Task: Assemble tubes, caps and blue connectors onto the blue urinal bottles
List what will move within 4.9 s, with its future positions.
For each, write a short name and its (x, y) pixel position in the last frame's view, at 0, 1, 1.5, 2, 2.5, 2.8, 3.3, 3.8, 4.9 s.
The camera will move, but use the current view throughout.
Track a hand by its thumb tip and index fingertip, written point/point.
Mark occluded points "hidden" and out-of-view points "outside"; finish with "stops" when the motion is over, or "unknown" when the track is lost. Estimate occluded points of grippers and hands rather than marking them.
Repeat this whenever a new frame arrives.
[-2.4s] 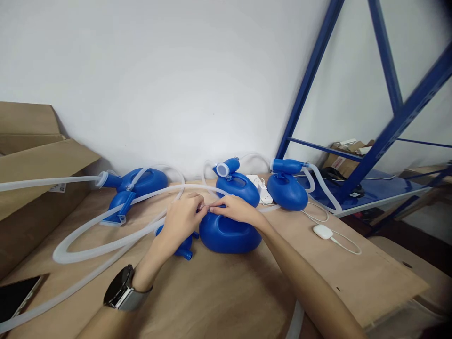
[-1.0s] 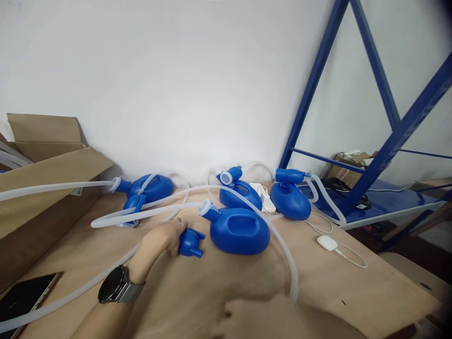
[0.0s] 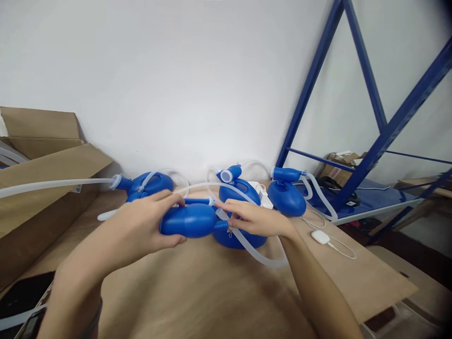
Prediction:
blue connector with handle: (188, 220) (178, 189) (167, 188) (171, 188) (174, 188) (178, 186) (180, 201) (183, 202) hidden
translucent white tube with cap: (205, 186) (215, 186) (288, 199) (289, 204) (228, 193) (227, 195) (226, 196) (226, 193) (204, 183)
left hand: (179, 233)/(182, 210) (162, 172)/(151, 142) (169, 186)/(149, 154) unknown
right hand: (225, 221)/(209, 212) (230, 199)/(208, 188) (226, 196)/(213, 191) (219, 207)/(213, 193) (228, 199)/(218, 195) (230, 197)/(217, 191) (231, 196)/(217, 191) (231, 195)/(218, 189) (226, 205)/(212, 195)

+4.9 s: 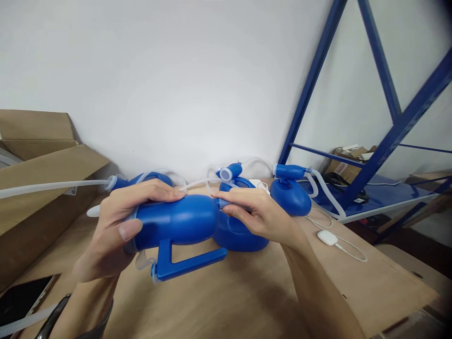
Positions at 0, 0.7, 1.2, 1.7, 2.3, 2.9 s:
blue connector with handle: hidden (164, 219) (132, 193) (147, 194) (158, 198) (164, 200)
translucent white tube with cap: (198, 184) (229, 186) (239, 176) (248, 178) (251, 185) (251, 186)
right hand: (222, 208)/(207, 197) (209, 214)/(193, 196) (226, 237)/(213, 208) (225, 180)/(212, 196) (209, 187)/(203, 203) (201, 192)/(202, 210)

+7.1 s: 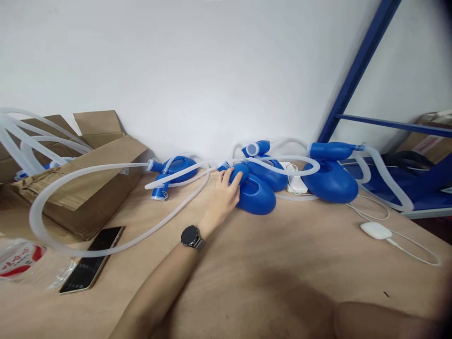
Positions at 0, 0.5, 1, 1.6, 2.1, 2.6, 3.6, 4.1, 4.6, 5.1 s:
blue urinal bottle: (254, 194) (257, 192) (255, 192) (251, 204) (223, 202) (224, 198) (238, 220) (201, 198) (202, 181) (207, 178)
blue connector with handle: (237, 173) (239, 170) (238, 169) (234, 168) (214, 166) (218, 163) (252, 179) (202, 165) (199, 155) (199, 154)
translucent white tube with cap: (272, 167) (276, 163) (271, 164) (266, 164) (259, 171) (270, 177) (325, 170) (254, 183) (231, 185) (226, 170)
left hand: (236, 186)/(242, 173) (242, 180)/(246, 168) (237, 179)/(241, 166) (236, 178)/(237, 172) (229, 192)/(209, 167) (232, 197)/(229, 184) (254, 225)/(245, 217) (213, 195)/(207, 189) (214, 180)/(215, 170) (219, 185)/(214, 173)

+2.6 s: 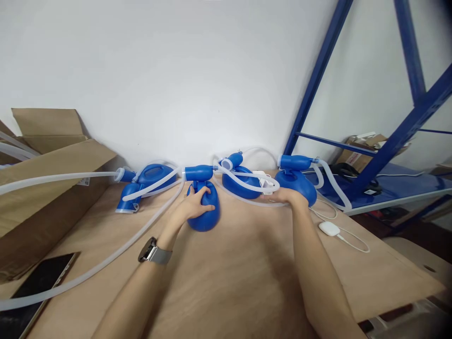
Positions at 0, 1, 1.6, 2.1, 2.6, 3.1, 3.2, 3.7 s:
blue urinal bottle: (205, 208) (219, 231) (180, 210) (181, 191) (187, 187) (196, 178) stops
blue connector with handle: (198, 172) (232, 189) (182, 175) (179, 164) (178, 163) (183, 163) stops
translucent white tube with cap: (247, 186) (291, 179) (233, 191) (211, 194) (206, 179) (204, 192) stops
blue urinal bottle: (243, 183) (243, 183) (243, 183) (243, 183) (243, 183) (240, 187) (242, 188) (284, 149)
blue connector with handle: (232, 161) (232, 161) (232, 161) (232, 161) (232, 161) (230, 163) (232, 165) (335, 103)
translucent white tube with cap: (261, 149) (261, 149) (261, 149) (261, 149) (261, 149) (261, 151) (261, 151) (239, 119)
left hand: (213, 206)/(209, 193) (235, 234)/(226, 226) (193, 205)/(186, 200) (194, 190)/(195, 179) (199, 194)/(194, 182) (198, 200)/(195, 186) stops
right hand: (257, 192)/(262, 186) (263, 174)/(266, 175) (231, 180)/(228, 167) (213, 202)/(216, 176) (226, 187)/(222, 179) (240, 182)/(243, 176) (244, 180)/(244, 177) (308, 144)/(310, 141)

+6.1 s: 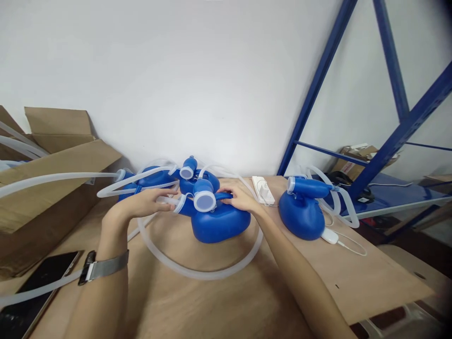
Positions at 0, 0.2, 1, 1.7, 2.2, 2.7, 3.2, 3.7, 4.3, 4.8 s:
blue connector with handle: (204, 195) (209, 195) (208, 201) (207, 200) (209, 199) (209, 200) (208, 200) (212, 198) (212, 198) (216, 199)
translucent white tube with cap: (208, 275) (208, 274) (212, 272) (213, 272) (215, 272) (219, 276) (223, 277) (206, 287) stops
left hand: (176, 207)/(182, 197) (175, 203)/(186, 193) (177, 216)/(192, 205) (195, 203)/(195, 204) (197, 196)/(196, 200) (188, 186)/(185, 193) (166, 182)/(166, 186) (180, 194)/(174, 195) (193, 207)/(183, 212) (188, 200)/(180, 210)

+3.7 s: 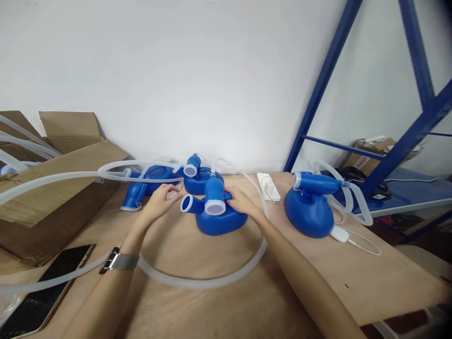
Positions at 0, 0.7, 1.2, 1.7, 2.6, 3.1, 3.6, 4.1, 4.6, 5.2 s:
blue urinal bottle: (221, 218) (221, 218) (224, 218) (225, 220) (227, 223) (231, 226) (230, 226) (226, 230) (226, 227) (228, 222)
white plastic ring: (186, 202) (190, 202) (184, 202) (187, 230) stops
left hand: (183, 191)/(177, 193) (195, 204)/(186, 209) (190, 198)/(183, 207) (187, 209)/(179, 214) (217, 209)/(204, 204) (210, 201)/(203, 189) (217, 202)/(202, 191) (200, 184)/(202, 184) (188, 186)/(195, 190) (191, 198)/(188, 203)

